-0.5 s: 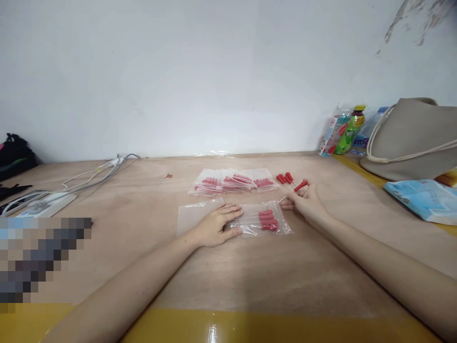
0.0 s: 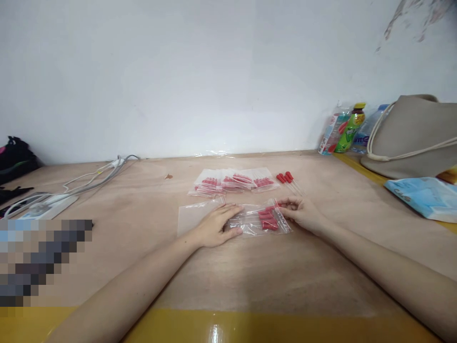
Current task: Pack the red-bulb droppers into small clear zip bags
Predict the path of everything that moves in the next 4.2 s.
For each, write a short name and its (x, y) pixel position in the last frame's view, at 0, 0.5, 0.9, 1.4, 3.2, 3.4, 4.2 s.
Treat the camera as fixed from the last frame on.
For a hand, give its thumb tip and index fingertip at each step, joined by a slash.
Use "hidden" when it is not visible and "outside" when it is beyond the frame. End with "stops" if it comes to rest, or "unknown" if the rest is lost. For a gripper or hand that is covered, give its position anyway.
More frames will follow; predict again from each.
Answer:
clear zip bag of droppers: (260, 219) (259, 219) (260, 218) (260, 218) (264, 178) stops
clear zip bag: (197, 215) (197, 215) (197, 215) (197, 215) (231, 219) stops
red-bulb dropper: (276, 207) (261, 209) (257, 211) (256, 210) hidden hidden hidden
right hand: (276, 207)/(276, 204) (272, 209)/(272, 205) (267, 206)/(269, 210) (265, 204)/(272, 209) unknown

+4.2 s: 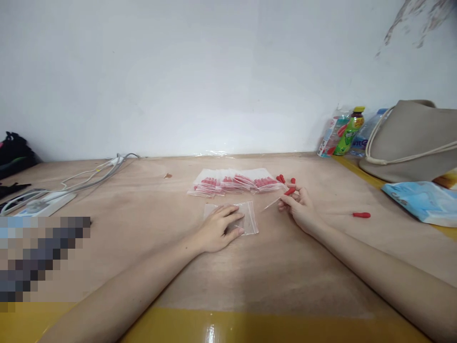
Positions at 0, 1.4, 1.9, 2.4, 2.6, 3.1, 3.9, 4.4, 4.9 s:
clear zip bag: (231, 217) (236, 216) (237, 216) (240, 213) (241, 214) stops
red-bulb dropper: (281, 197) (260, 220) (247, 222) (245, 224) stops
red-bulb dropper: (351, 214) (351, 214) (351, 214) (351, 214) (351, 214) (351, 214) (286, 211) (277, 215) (267, 220)
left hand: (243, 231)/(245, 216) (233, 229)/(239, 218) stops
right hand: (280, 195)/(288, 186) (261, 226)/(261, 221) (258, 216)/(263, 230) (258, 216)/(264, 216) (277, 221)/(281, 213) (323, 234)/(323, 233) (288, 212)/(292, 213) (266, 216)/(269, 217) (276, 224)/(273, 218)

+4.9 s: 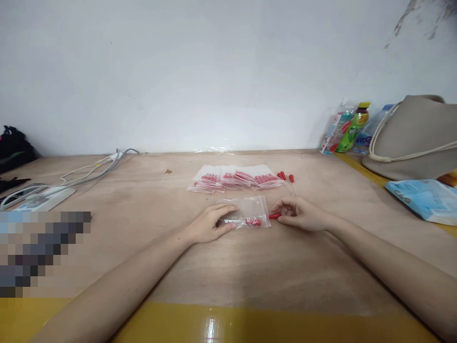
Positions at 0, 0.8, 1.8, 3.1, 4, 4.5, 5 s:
red-bulb dropper: (268, 216) (255, 213) (245, 217) (245, 218) (249, 220) stops
red-bulb dropper: (293, 184) (293, 184) (297, 187) (262, 207) (251, 214) stops
red-bulb dropper: (286, 180) (286, 180) (286, 180) (286, 180) (287, 182) (296, 192) (306, 182)
right hand: (276, 221)/(273, 215) (265, 214)/(268, 212) (299, 191)/(302, 184) (264, 210)/(263, 206) (288, 188)/(295, 193) (298, 198)/(306, 201) (302, 184)/(306, 169)

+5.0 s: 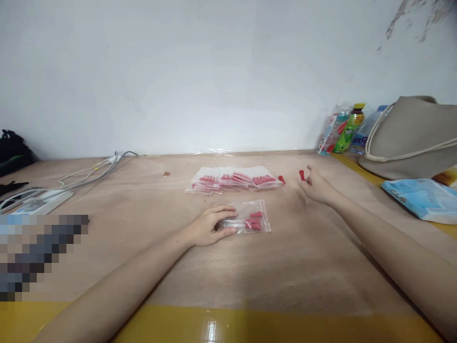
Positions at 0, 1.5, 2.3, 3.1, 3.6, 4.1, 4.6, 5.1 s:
red-bulb dropper: (303, 182) (242, 212) (243, 216) (243, 216) hidden hidden hidden hidden
red-bulb dropper: (285, 184) (283, 184) (290, 198) (261, 206) (250, 207) (242, 209) hidden hidden
left hand: (235, 230)/(240, 215) (235, 232)/(240, 211) (234, 227)/(240, 215) (235, 231)/(238, 206) (236, 231)/(238, 206) (236, 232)/(240, 207) (233, 222)/(239, 208) (239, 220)/(242, 210)
right hand: (300, 184)/(303, 169) (279, 191)/(279, 191) (287, 197)/(284, 182) (261, 208)/(266, 205) (258, 211)/(255, 208) (254, 207)/(258, 208) (271, 218)/(261, 211) (268, 235)/(261, 231)

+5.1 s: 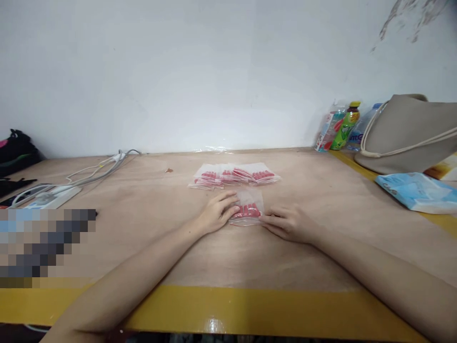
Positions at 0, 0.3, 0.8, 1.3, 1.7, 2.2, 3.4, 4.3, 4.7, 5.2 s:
clear zip bag of droppers: (261, 173) (261, 173) (261, 173) (261, 173) (261, 173) (261, 173) (261, 173) (262, 174) (263, 181) (237, 207)
clear zip bag: (244, 208) (247, 208) (246, 205) (244, 204) (243, 204) (243, 205) (247, 204) (296, 176) stops
left hand: (239, 212)/(242, 203) (240, 230)/(247, 221) (240, 223)/(244, 217) (251, 224)/(250, 215) (248, 216)/(250, 217) (247, 216)/(247, 217) (238, 219)/(238, 218) (256, 182)/(261, 176) (259, 189)/(260, 191) (230, 224)/(235, 224)
right hand: (266, 225)/(259, 222) (268, 222)/(263, 224) (264, 215)/(264, 218) (260, 216)/(259, 217) (255, 217)/(253, 217) (258, 216)/(256, 218) (263, 215)/(261, 213) (314, 183)/(311, 186) (279, 196)/(277, 189) (255, 217)/(250, 217)

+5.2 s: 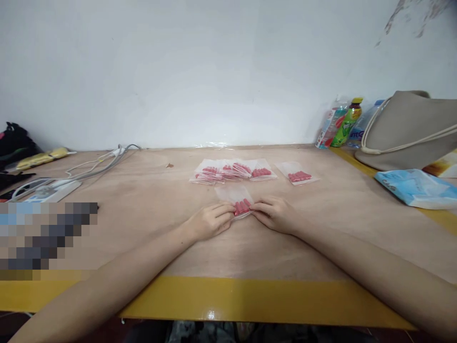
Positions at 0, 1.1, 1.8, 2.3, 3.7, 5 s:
clear zip bag of droppers: (238, 202) (245, 198) (248, 196) (248, 197) (299, 162) (288, 170)
clear zip bag of droppers: (260, 170) (260, 170) (260, 170) (260, 170) (260, 170) (249, 198)
left hand: (231, 218)/(236, 218) (232, 209)/(232, 212) (255, 206)/(252, 209) (245, 207)/(244, 208) (257, 191)/(257, 175) (246, 220)/(252, 203)
right hand: (255, 212)/(251, 212) (260, 206)/(263, 207) (259, 206)/(263, 210) (264, 205)/(263, 208) (315, 167)/(311, 163) (270, 205)/(266, 207)

